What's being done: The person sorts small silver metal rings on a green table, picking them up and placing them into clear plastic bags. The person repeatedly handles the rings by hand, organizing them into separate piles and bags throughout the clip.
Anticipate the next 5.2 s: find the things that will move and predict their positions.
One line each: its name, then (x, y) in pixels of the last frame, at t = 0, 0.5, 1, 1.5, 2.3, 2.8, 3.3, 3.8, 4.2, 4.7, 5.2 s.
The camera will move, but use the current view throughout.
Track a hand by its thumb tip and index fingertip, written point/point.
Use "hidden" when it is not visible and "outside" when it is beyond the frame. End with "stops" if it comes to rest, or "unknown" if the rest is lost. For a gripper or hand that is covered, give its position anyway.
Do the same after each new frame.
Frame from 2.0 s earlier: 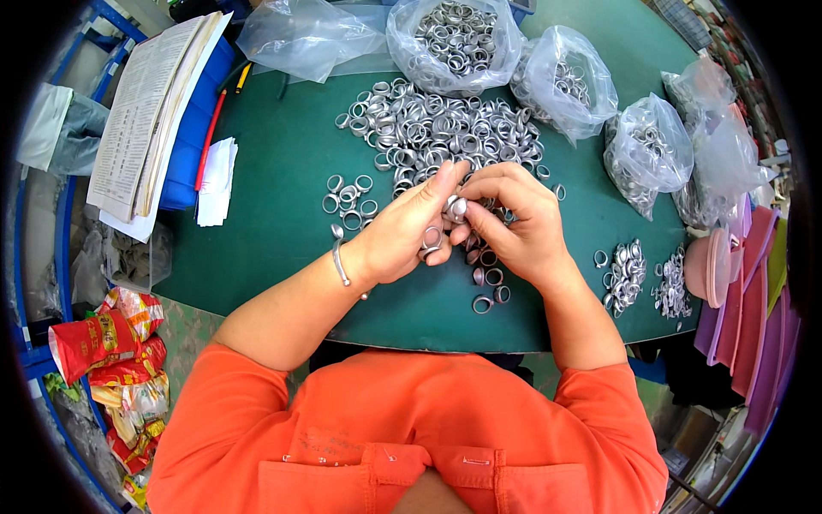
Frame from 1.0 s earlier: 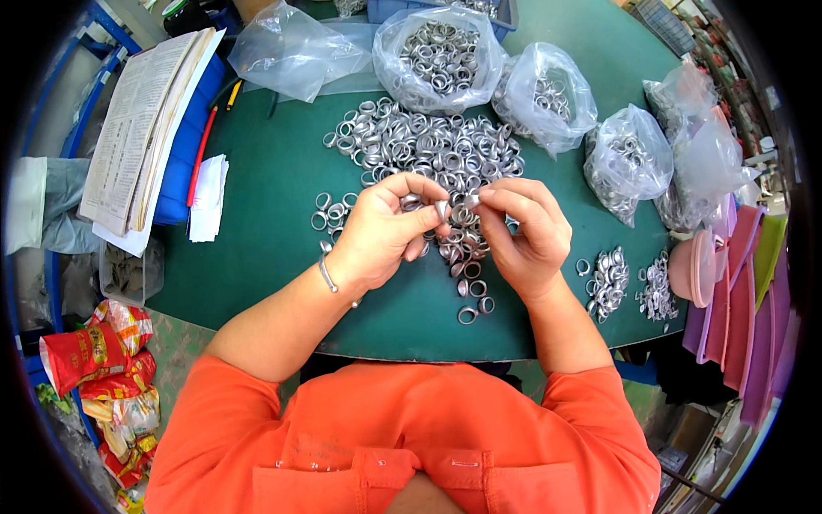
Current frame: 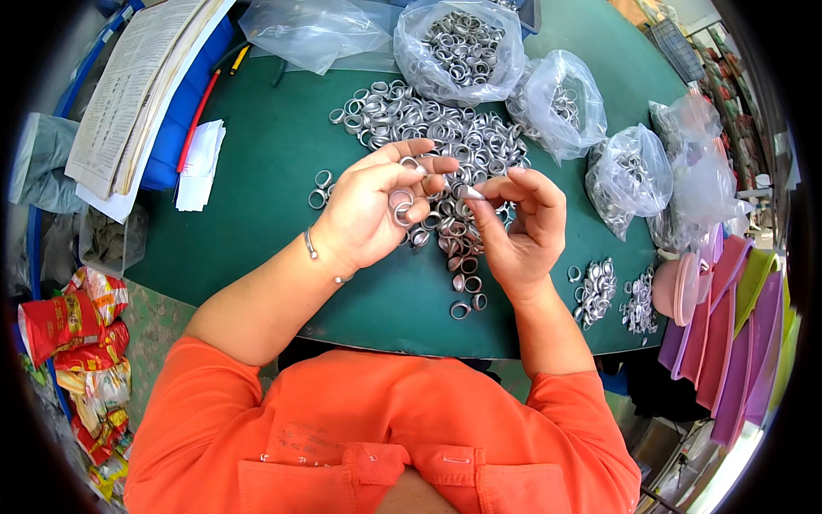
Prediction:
silver ring: hidden (440, 174) (441, 155) (468, 169) hidden hidden hidden hidden hidden hidden hidden
silver ring: hidden hidden hidden hidden (413, 150) (449, 165) (492, 166) hidden hidden hidden hidden
silver ring: hidden hidden hidden hidden hidden (425, 171) (430, 170) (442, 156) (454, 148) (498, 155) hidden
silver ring: hidden hidden hidden hidden hidden hidden (403, 167) (399, 169) (405, 172) (428, 167) (454, 178)
left hand: (418, 154)/(429, 141) (442, 170)/(457, 166) (426, 153)/(443, 146) (379, 169)/(386, 129) (409, 153)/(421, 126) (440, 170)/(450, 142) (428, 160)/(433, 145) (435, 162)/(436, 151) (430, 168)/(438, 151) (437, 167)/(442, 154) (450, 191)/(446, 146)
right hand: (472, 200)/(509, 170) (518, 144)/(522, 133) (442, 169)/(461, 147) (471, 168)/(467, 155) (483, 109)/(481, 88) (451, 168)/(449, 157) (490, 166)/(467, 158) (516, 77)/(506, 59) (461, 158)/(454, 140) (497, 158)/(493, 138) (578, 159)/(582, 144)

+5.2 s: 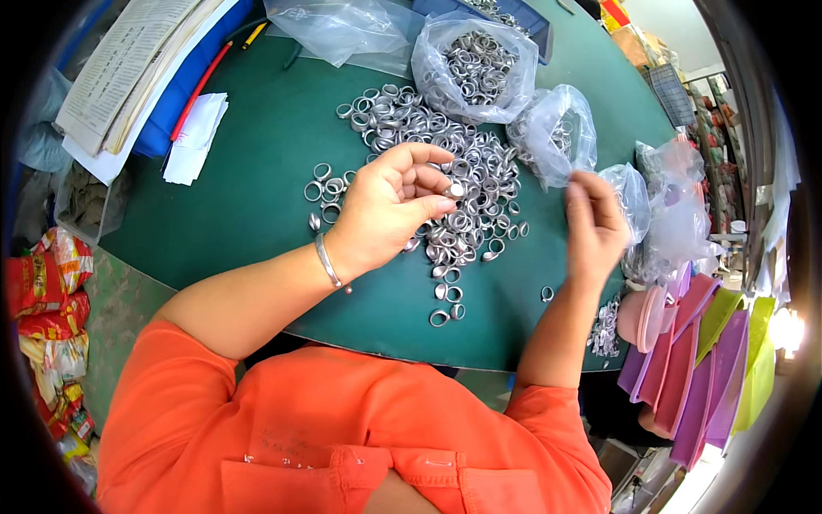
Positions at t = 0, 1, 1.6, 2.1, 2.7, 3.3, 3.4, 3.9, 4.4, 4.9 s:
large clear bag of rings: (474, 68) (474, 68) (474, 68) (474, 68) (474, 68) (474, 68) (475, 66) (498, 34) (476, 73) (476, 73)
large pile of silver rings: (447, 167) (447, 167) (447, 167) (429, 189) (447, 228) (442, 229) (442, 225) stops
left hand: (450, 202)/(451, 158) (454, 231)/(463, 214) (434, 72)/(433, 52) (417, 137)/(416, 114) (420, 124)/(420, 120) (437, 97)/(418, 111) (449, 81)/(418, 108) (459, 31)/(455, 45) (444, 86)/(433, 106) (384, 292)/(437, 218)
right hand: (570, 189)/(575, 175) (470, 228)/(482, 214) (491, 197)/(504, 180) (429, 193)/(465, 154) (473, 177)/(486, 157) (467, 146)/(467, 142) (460, 124)/(462, 135) (512, 58)/(493, 69) (429, 166)/(419, 153) (412, 339)/(429, 261)

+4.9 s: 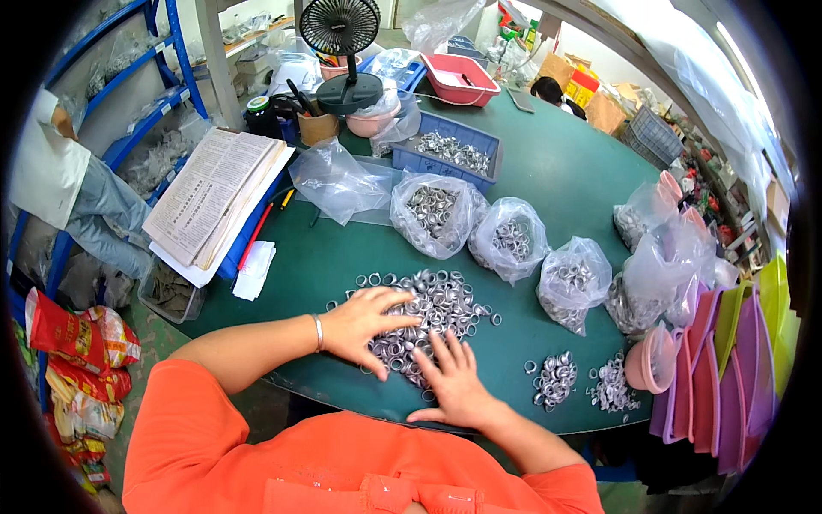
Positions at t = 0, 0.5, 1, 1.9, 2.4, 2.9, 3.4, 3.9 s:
large pile of silver rings: (421, 321) (416, 309) (414, 319) (407, 341) stops
handful of silver rings: hidden hidden hidden (358, 280) (360, 274) (363, 274) (335, 283) (358, 288)
silver ring: hidden hidden hidden hidden hidden hidden (406, 258) (424, 291)
left hand: (386, 374)/(418, 320) (412, 329)/(411, 308) (407, 335)/(409, 314) (354, 251)/(361, 250) (350, 248)/(359, 249) (354, 251)/(366, 249) (330, 262)/(340, 261) (354, 265)/(365, 264)
right hand: (412, 410)/(416, 350) (413, 353)/(420, 313) (449, 312)/(452, 292) (432, 283)/(428, 277) (406, 288)/(400, 274) (484, 309)/(487, 297) (414, 269)/(409, 259) (424, 291)/(428, 274)

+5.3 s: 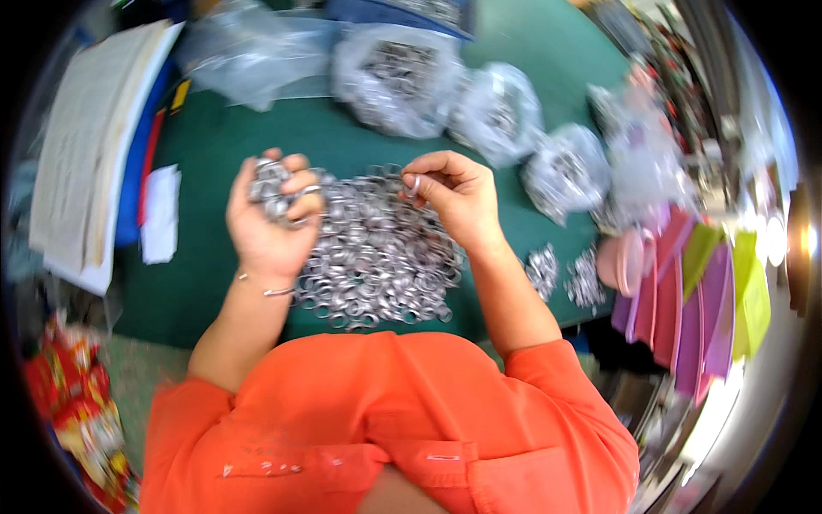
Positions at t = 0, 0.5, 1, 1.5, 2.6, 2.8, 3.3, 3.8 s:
handful of silver rings: (274, 189) (290, 193) (295, 196) (300, 199) stops
silver ring: (415, 185) (567, 274) hidden hidden hidden hidden hidden hidden
silver ring: hidden hidden (436, 242) (453, 244) hidden hidden hidden hidden
silver ring: hidden hidden hidden hidden (442, 219) (445, 215) (461, 218) (469, 215)
left hand: (253, 159)/(270, 155) (269, 162)/(286, 159) unknown
right hand: (418, 178)/(415, 172) (561, 263)/(560, 257) (437, 245)/(446, 237) (454, 245)/(466, 224) (445, 220)/(446, 208) (452, 214)/(449, 205) (460, 215)/(456, 203) (475, 211)/(476, 204)

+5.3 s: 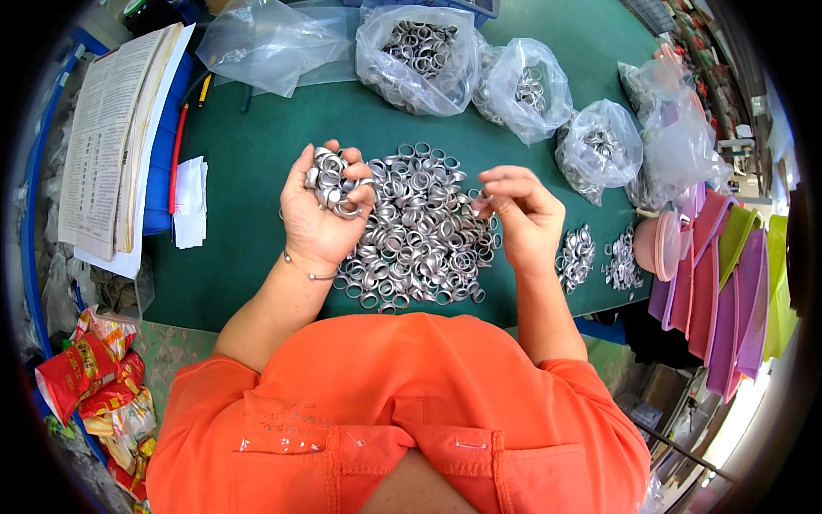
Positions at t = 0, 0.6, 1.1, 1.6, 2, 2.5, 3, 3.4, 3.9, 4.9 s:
silver ring: hidden hidden (471, 181) (492, 181) hidden hidden hidden hidden hidden hidden
silver ring: hidden hidden hidden hidden hidden (461, 166) (479, 58) hidden hidden hidden
silver ring: hidden hidden hidden hidden hidden hidden hidden (363, 180) (406, 165) (465, 130)
right hand: (497, 189)/(495, 180) (478, 169)/(473, 156) (474, 176)/(470, 167) (500, 181)/(498, 170) (560, 155)/(555, 141) (463, 178)/(462, 167) (479, 79)/(489, 64) (375, 183)/(372, 166) (404, 159)/(394, 163) (472, 124)/(465, 113)

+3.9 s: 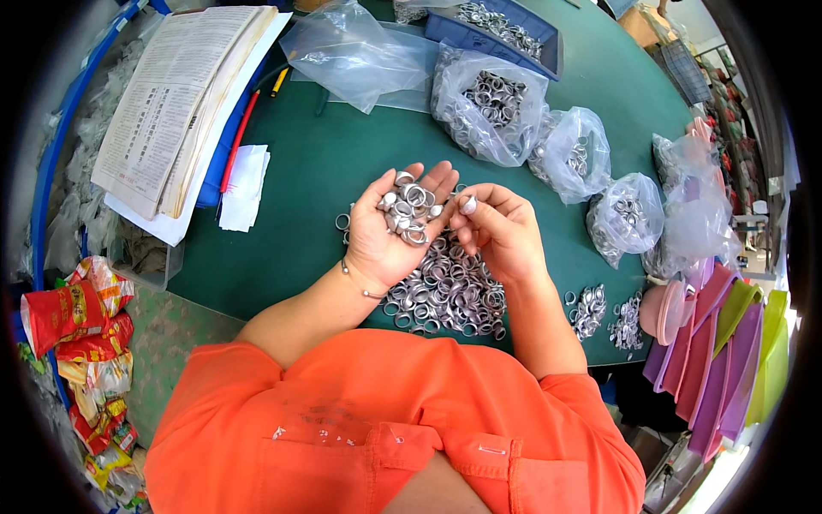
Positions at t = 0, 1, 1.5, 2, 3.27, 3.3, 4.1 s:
handful of silver rings: (407, 208) (407, 209) (410, 210) (409, 210) (432, 233) (434, 234) (410, 215)
silver ring: (467, 204) (526, 186) hidden hidden hidden hidden hidden
silver ring: (435, 211) (438, 215) (440, 217) (471, 217) hidden hidden hidden
silver ring: hidden hidden hidden hidden (451, 215) (452, 217) (497, 214)
left hand: (391, 172)/(416, 166) (395, 173)/(415, 171) (397, 173)/(422, 171) (396, 174)/(418, 171) (424, 186)/(469, 198) (424, 187)/(466, 202) (405, 177)/(438, 186)
right hand: (467, 199)/(457, 200) (533, 182)/(529, 171) (465, 217)/(466, 199) (473, 217)/(476, 203) (497, 202)/(495, 189) (483, 208)/(481, 195) (493, 220)/(497, 200)

